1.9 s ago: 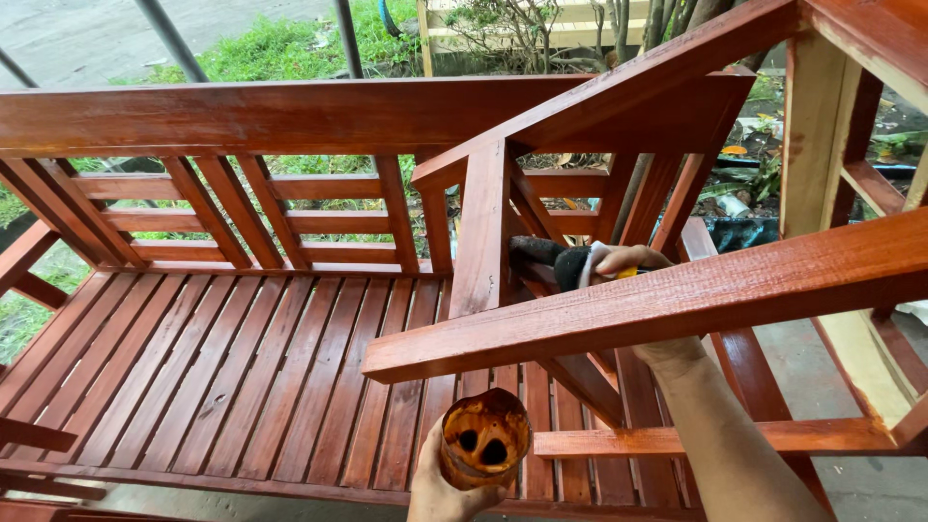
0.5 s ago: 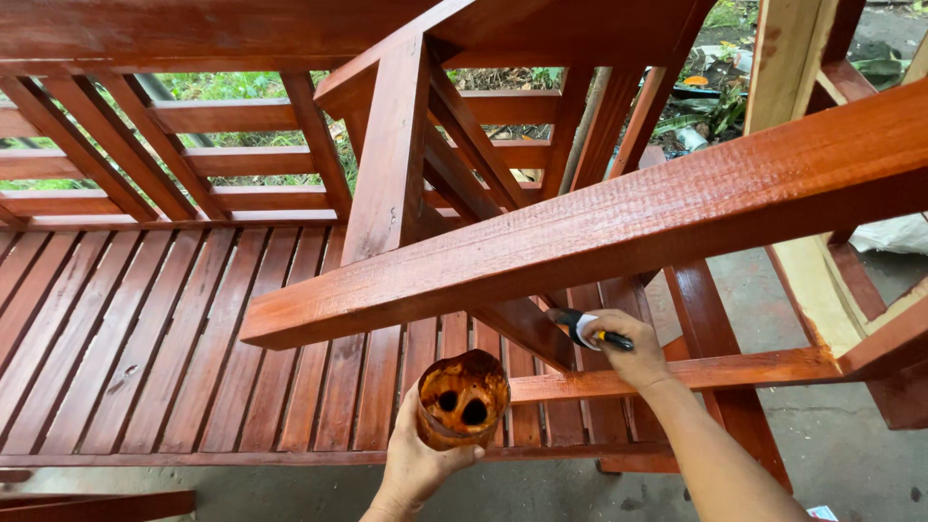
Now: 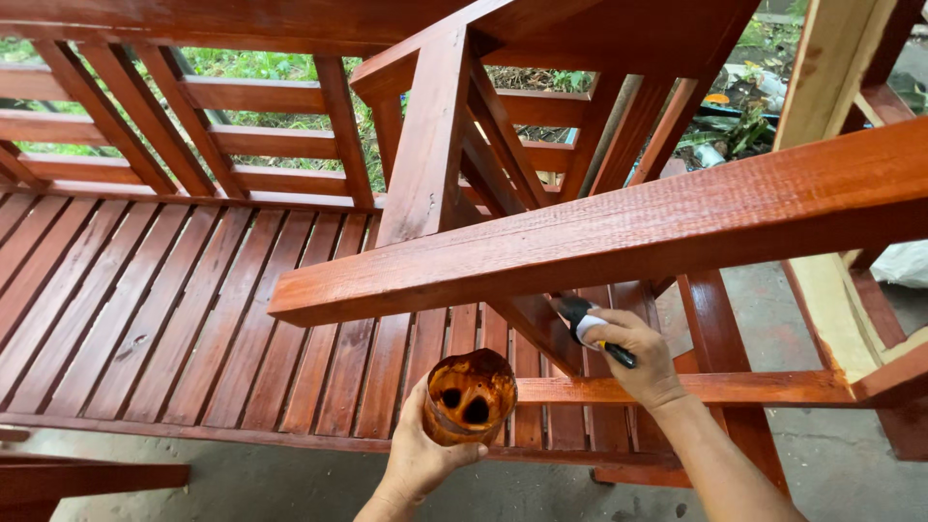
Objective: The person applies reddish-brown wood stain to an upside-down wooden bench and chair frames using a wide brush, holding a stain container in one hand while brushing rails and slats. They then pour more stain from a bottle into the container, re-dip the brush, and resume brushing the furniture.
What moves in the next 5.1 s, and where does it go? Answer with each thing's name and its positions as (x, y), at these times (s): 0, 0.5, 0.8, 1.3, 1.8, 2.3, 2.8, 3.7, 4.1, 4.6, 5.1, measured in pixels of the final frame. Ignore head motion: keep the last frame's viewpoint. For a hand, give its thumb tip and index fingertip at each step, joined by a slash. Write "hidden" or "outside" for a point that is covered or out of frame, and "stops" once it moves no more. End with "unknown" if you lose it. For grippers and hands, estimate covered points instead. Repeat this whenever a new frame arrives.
stain-coated plastic cup: (468, 399) (489, 396) (489, 399) (501, 390) (509, 378) (494, 400) (488, 408) (453, 401) (463, 408) (529, 403) (567, 388)
wide paintbrush with black and yellow handle: (590, 326) (618, 295) (616, 335) (623, 281) (563, 201) (601, 323) (605, 331) (546, 440) (538, 433) (648, 435) (731, 426)
left hand: (485, 448)/(445, 368) (510, 442)/(463, 370) (505, 452)/(459, 370) (518, 445)/(470, 361) (516, 425)/(476, 341) (503, 449)/(466, 364) (493, 456)/(462, 372) (464, 455)/(432, 372) (473, 466)/(445, 380) (535, 456)/(515, 370) (581, 444)/(559, 355)
right hand: (600, 342)/(589, 333) (615, 301)/(619, 292) (617, 345)/(616, 337) (607, 272)/(608, 262) (602, 226)/(598, 206) (597, 322)/(599, 315) (610, 332)/(610, 325) (547, 457)/(546, 449) (542, 450)/(535, 442) (653, 450)/(646, 439) (740, 443)/(737, 430)

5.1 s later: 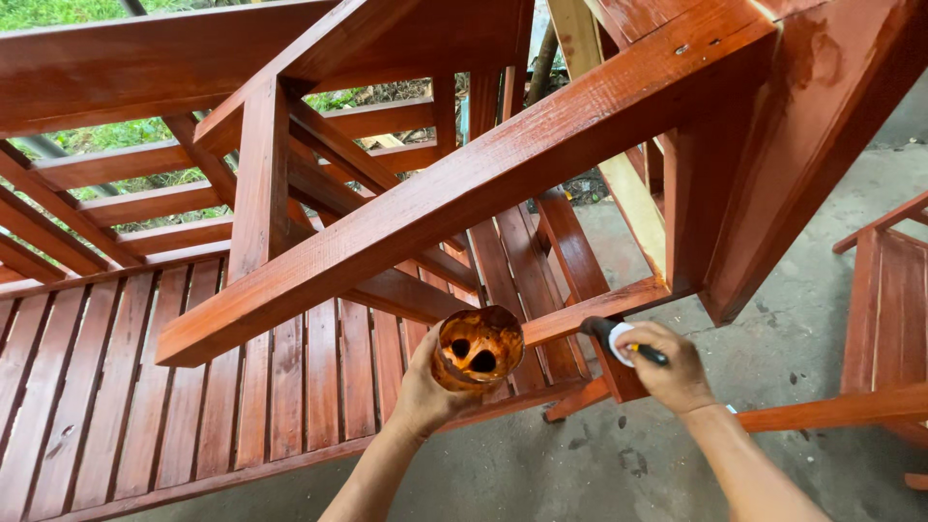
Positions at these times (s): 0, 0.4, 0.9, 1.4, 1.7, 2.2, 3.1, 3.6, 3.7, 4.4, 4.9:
stain-coated plastic cup: (477, 349) (469, 346) (465, 344) (464, 348) (470, 348) (446, 366) (486, 341) (516, 320) (517, 313) (522, 298) (530, 309)
wide paintbrush with black and yellow handle: (619, 339) (635, 324) (624, 309) (610, 315) (644, 289) (537, 346) (674, 338) (682, 284) (686, 273) (742, 236) (604, 318)
left hand: (497, 391)/(465, 324) (488, 393)/(459, 320) (484, 393)/(452, 316) (478, 400)/(452, 320) (482, 396)/(453, 318) (461, 413)/(436, 337) (498, 390)/(472, 301) (515, 378)/(483, 278) (510, 372)/(479, 271) (520, 362)/(488, 257) (539, 362)/(514, 253)
right hand: (629, 351)/(623, 341) (638, 347)/(626, 335) (624, 326)/(615, 312) (623, 321)/(616, 305) (639, 296)/(635, 292) (540, 355)/(536, 352) (668, 341)/(665, 332) (670, 289)/(677, 278) (674, 273)/(682, 263) (742, 237)/(761, 247) (611, 323)/(620, 302)

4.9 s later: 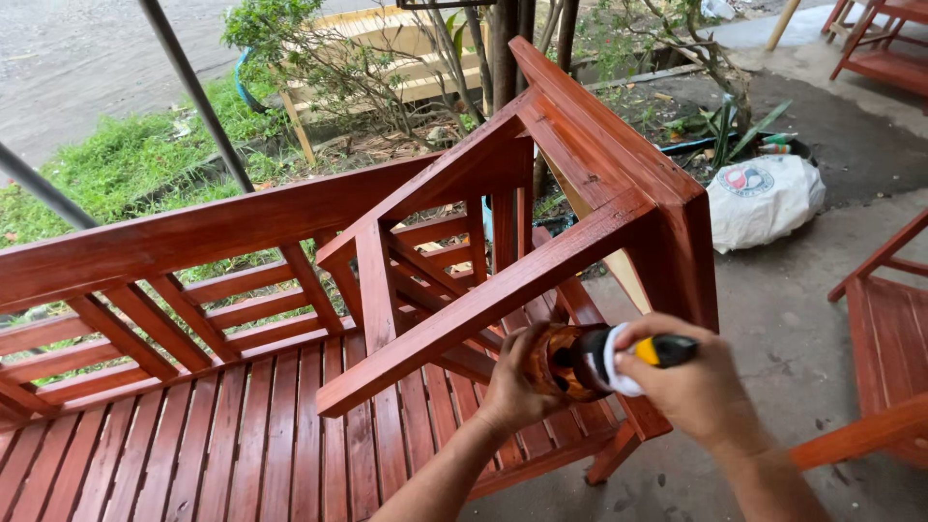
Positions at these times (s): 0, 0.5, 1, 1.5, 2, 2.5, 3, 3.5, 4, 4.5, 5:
stain-coated plastic cup: (563, 362) (576, 373) (573, 378) (571, 359) (565, 341) (568, 346) (569, 352) stops
wide paintbrush with black and yellow handle: (616, 358) (612, 382) (685, 373) (667, 325) (667, 346) (672, 387) (695, 426) (662, 382) (668, 357) (647, 317) (639, 349)
left hand: (575, 404)/(544, 321) (586, 414)/(574, 349) (570, 417)/(566, 353) (565, 399)/(567, 334) (569, 379)/(556, 317) (573, 384)/(559, 329) (576, 391)/(559, 336) (566, 396)/(553, 339) (561, 394)/(554, 333) (560, 393)/(556, 331) (562, 400)/(559, 338)
right hand: (622, 361)/(625, 346) (632, 407)/(620, 396) (709, 392)/(721, 380) (685, 335)/(681, 317) (680, 359)/(687, 347) (686, 399)/(697, 397) (707, 434)/(717, 438) (653, 383)/(657, 381) (658, 360)/(659, 356) (630, 322)/(638, 317) (622, 357)/(625, 359)

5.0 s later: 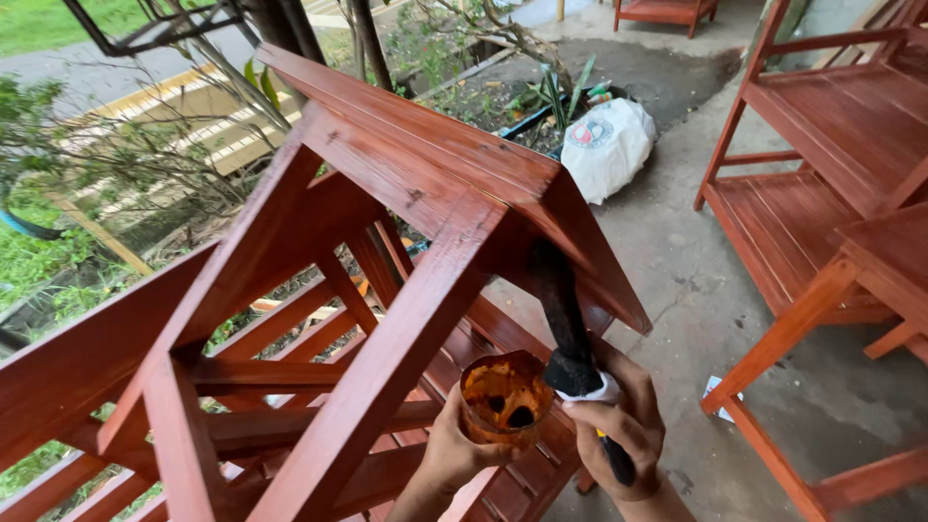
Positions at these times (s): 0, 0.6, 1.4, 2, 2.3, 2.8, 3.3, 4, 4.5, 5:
stain-coated plastic cup: (505, 399) (508, 406) (502, 403) (508, 413) (498, 406) (516, 394) (472, 421) outside outside outside
wide paintbrush with black and yellow handle: (579, 374) (619, 392) (632, 372) (610, 331) (590, 296) (580, 277) (488, 245) (369, 428) outside outside
left hand: (523, 455)/(491, 377) (531, 455)/(496, 392) (526, 453)/(491, 386) (527, 467)/(493, 378) (511, 468)/(471, 370) (525, 468)/(483, 364) (483, 494)/(434, 392) outside outside outside
right hand: (565, 391)/(569, 397) (616, 410)/(615, 408) (635, 379)/(646, 380) (616, 330)/(628, 336) (599, 294)/(618, 298) (579, 285)/(600, 282) (497, 265)/(488, 260) (367, 459)/(347, 459) outside outside

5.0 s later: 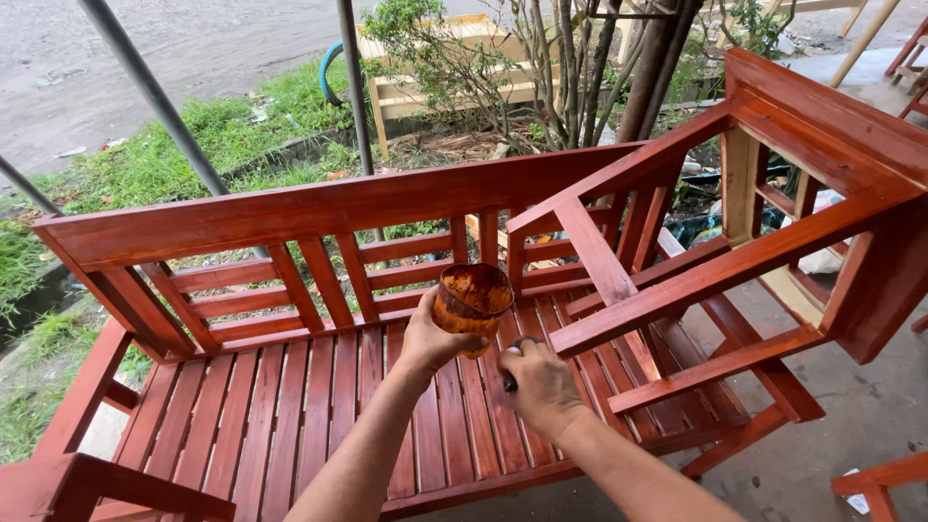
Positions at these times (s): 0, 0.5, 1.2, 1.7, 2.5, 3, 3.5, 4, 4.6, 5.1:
stain-coated plastic cup: (471, 302) (502, 275) (502, 218) (545, 198) (566, 191) (533, 178) (518, 175) (547, 171) (558, 176) (606, 184)
wide paintbrush with black and yellow handle: (515, 362) (592, 322) (563, 238) (608, 241) (639, 323) (594, 245) (574, 188) (670, 167) (743, 124) (832, 184)
left hand: (484, 341)/(448, 285) (513, 312)/(478, 260) (508, 248)/(477, 206) (544, 226)/(532, 180) (559, 220)/(554, 175) (529, 206)/(521, 164) (516, 200)/(507, 160) (542, 198)/(535, 157) (553, 203)/(547, 163) (596, 211)/(595, 166)
right hand: (510, 375)/(507, 367) (589, 348)/(583, 349) (572, 257)/(559, 251) (615, 255)/(611, 250) (645, 333)/(633, 332) (603, 247)/(583, 247) (571, 195)/(568, 192) (669, 172)/(674, 162) (737, 124)/(744, 120) (825, 188)/(834, 184)

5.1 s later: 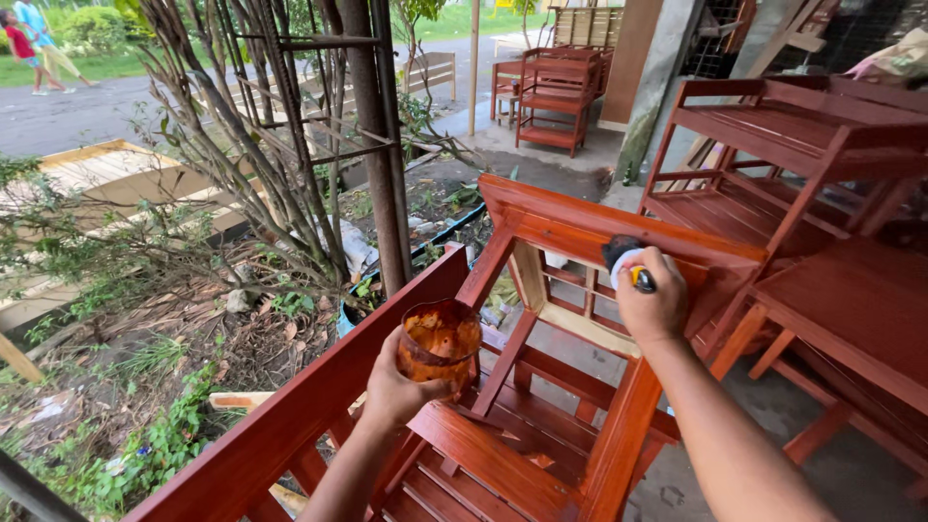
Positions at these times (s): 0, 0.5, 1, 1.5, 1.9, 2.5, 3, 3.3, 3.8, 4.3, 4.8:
stain-coated plastic cup: (439, 342) (472, 369) (446, 416) (402, 435) (335, 487) outside hidden hidden hidden hidden hidden
wide paintbrush with black and yellow handle: (629, 264) (698, 282) (510, 358) (423, 429) (369, 469) outside hidden hidden hidden hidden hidden
left hand: (451, 383)/(413, 324) (486, 418)/(440, 348) (464, 458)/(405, 381) (444, 465)/(363, 407) (386, 513)/(289, 469) outside unknown
right hand: (625, 268)/(632, 264) (686, 282)/(697, 283) (529, 370)/(523, 355) (440, 441)/(426, 445) (390, 479)/(372, 484) outside unknown

